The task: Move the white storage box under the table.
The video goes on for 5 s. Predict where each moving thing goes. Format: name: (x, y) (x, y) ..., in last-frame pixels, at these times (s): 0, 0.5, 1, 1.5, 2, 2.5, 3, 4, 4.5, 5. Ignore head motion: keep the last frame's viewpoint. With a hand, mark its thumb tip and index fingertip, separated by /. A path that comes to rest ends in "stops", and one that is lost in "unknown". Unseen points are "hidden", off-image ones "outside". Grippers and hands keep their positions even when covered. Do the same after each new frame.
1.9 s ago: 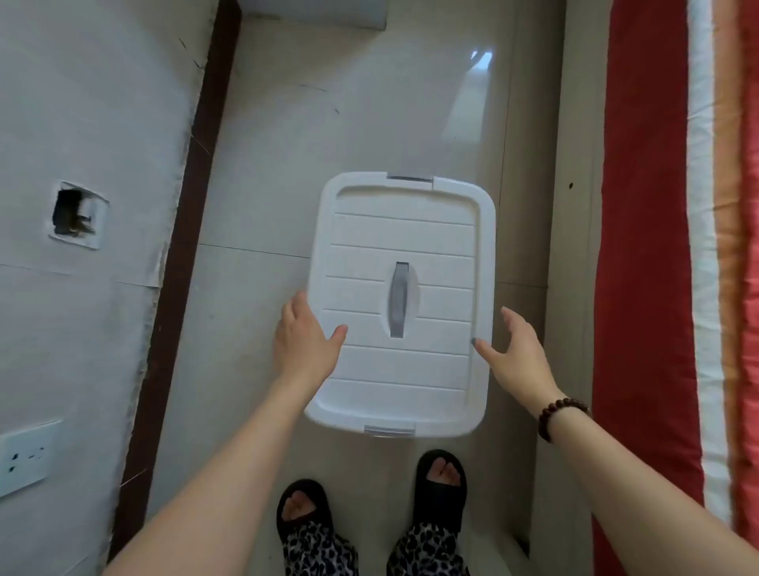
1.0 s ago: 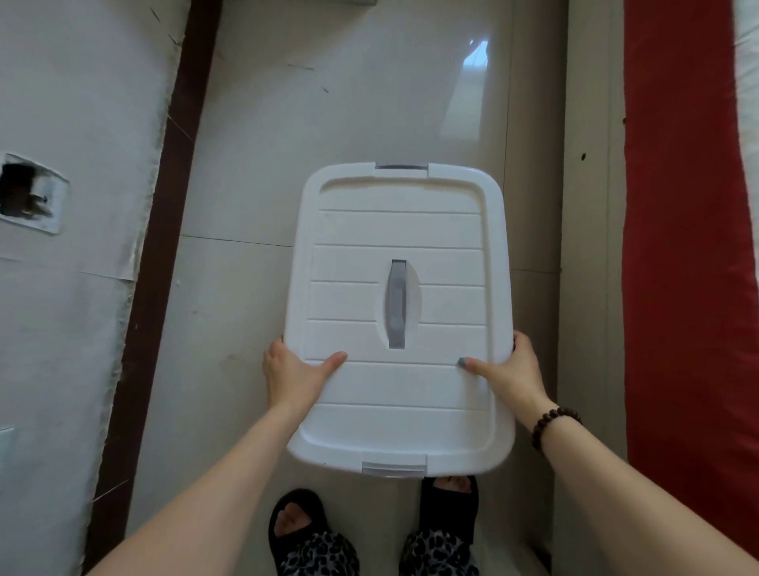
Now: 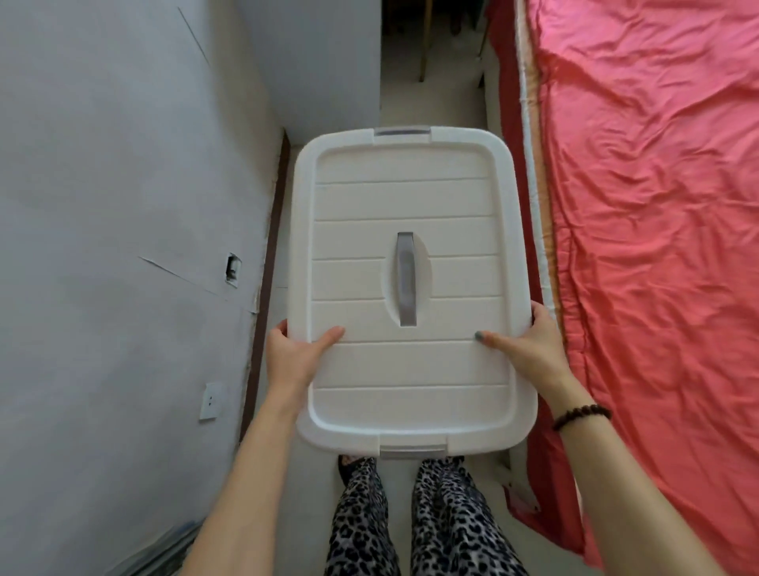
large white storage box with gray handle: (407, 285) (381, 263) (353, 167) (332, 80) (306, 54) (307, 85) (315, 132) (319, 166) (317, 163) (307, 119)
left hand: (346, 333)/(313, 323) (270, 338)/(211, 303) (248, 229)/(191, 203) (246, 133)/(189, 114) (235, 90)/(196, 83) (254, 108)/(226, 101) (277, 149)/(257, 147) (288, 181)/(271, 178) (288, 181)/(272, 178) (280, 121)/(278, 117)
right hand: (475, 336)/(509, 305) (473, 351)/(519, 306) (437, 234)/(482, 203) (410, 118)/(449, 97) (360, 81)/(395, 68) (348, 104)/(372, 93) (348, 150)/(365, 144) (344, 179)/(359, 174) (344, 177)/(358, 172) (333, 125)/(334, 119)

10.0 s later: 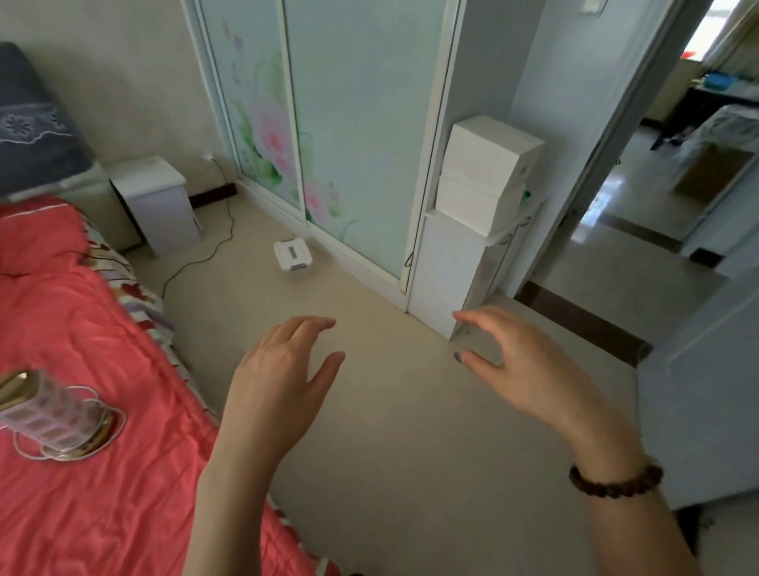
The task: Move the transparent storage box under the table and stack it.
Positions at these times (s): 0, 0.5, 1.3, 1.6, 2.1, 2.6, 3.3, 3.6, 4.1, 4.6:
left hand: (340, 356)/(333, 325) (289, 280)/(284, 259) (256, 186)/(246, 176) (226, 184)/(217, 175) (197, 182)/(188, 176) (202, 226)/(194, 227) (222, 291)/(216, 295) (235, 315)/(229, 320) (248, 336)/(243, 342) (252, 356)/(245, 365)
right hand: (459, 351)/(451, 310) (382, 275)/(377, 249) (311, 178)/(302, 167) (279, 176)/(268, 166) (238, 173)/(232, 169) (246, 212)/(240, 212) (261, 269)/(259, 267) (267, 292)/(266, 291) (275, 311)/(274, 309) (281, 322)/(285, 318)

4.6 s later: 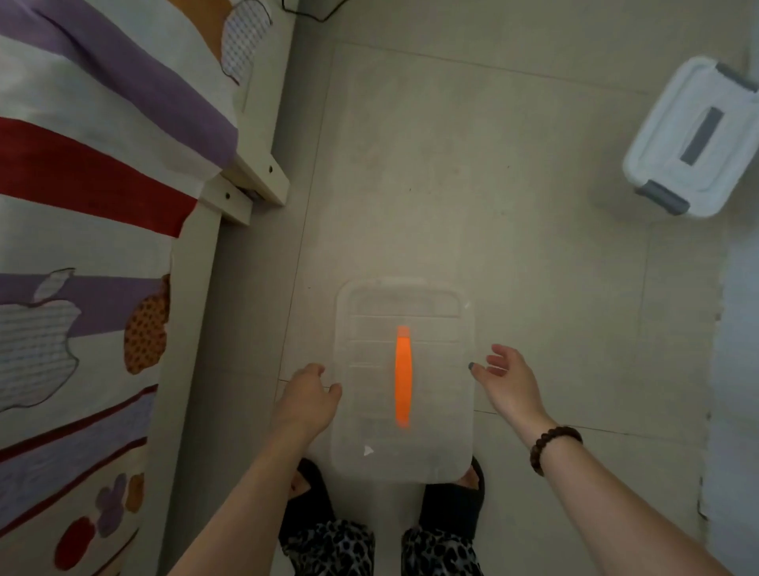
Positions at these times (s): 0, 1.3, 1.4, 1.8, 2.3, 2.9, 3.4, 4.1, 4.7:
transparent storage box with orange handle: (403, 379) (433, 415) (461, 449) hidden hidden hidden hidden hidden hidden
left hand: (337, 381)/(320, 366) (210, 437)/(178, 393) outside/(20, 417) unknown
right hand: (470, 363)/(490, 346) (597, 403)/(648, 347) outside unknown

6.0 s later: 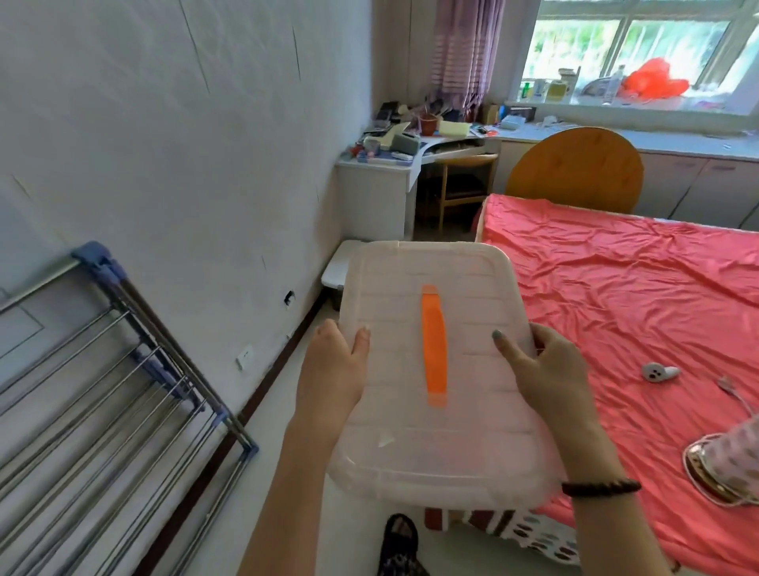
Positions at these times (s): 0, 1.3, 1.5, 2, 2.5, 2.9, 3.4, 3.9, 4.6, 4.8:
transparent storage box with orange handle: (435, 357) (372, 218) (359, 202) (340, 178) (345, 161) (351, 148) (353, 148) (349, 148) (351, 191) (351, 209)
left hand: (364, 322)/(347, 334) (328, 187)/(320, 198) (318, 172)/(311, 182) (304, 149)/(298, 157) (313, 135)/(308, 143) (324, 125)/(320, 131) (328, 125)/(324, 130) (326, 126)/(322, 131) (330, 170)/(325, 173) (331, 187)/(325, 190)
right hand: (496, 332)/(504, 332) (400, 190)/(407, 195) (383, 174)/(391, 180) (359, 152)/(368, 158) (361, 138)/(369, 143) (368, 126)/(375, 129) (368, 126)/(374, 130) (362, 127)/(368, 130) (363, 172)/(370, 173) (365, 192)/(373, 195)

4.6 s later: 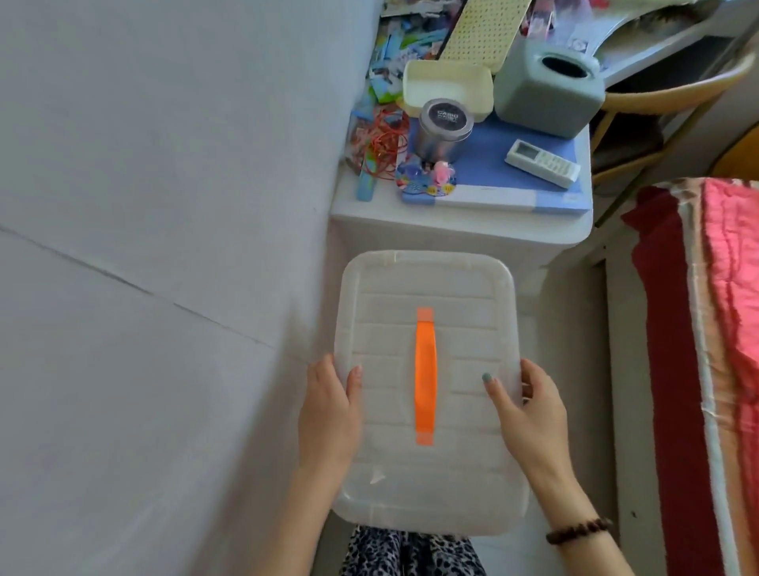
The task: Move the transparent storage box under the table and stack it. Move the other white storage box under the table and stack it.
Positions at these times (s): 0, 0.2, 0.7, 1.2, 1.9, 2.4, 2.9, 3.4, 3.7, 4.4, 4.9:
transparent storage box with orange handle: (426, 382) (417, 388) (415, 382) (410, 387) (403, 378) (399, 374) (397, 368) stops
left hand: (355, 367)/(333, 354) (358, 364)/(336, 355) (368, 357)/(357, 349) (369, 362)/(359, 353) (365, 353)/(358, 350) (361, 347)/(355, 344) (371, 358)/(360, 350) (415, 332)/(401, 298) (468, 360)/(449, 300) outside outside
right hand: (488, 376)/(505, 358) (468, 372)/(486, 357) (450, 363)/(460, 351) (443, 369)/(454, 357) (435, 360)/(447, 349) (431, 355)/(443, 345) (435, 370)/(440, 347) (473, 358)/(469, 320) (566, 396)/(555, 324) outside outside

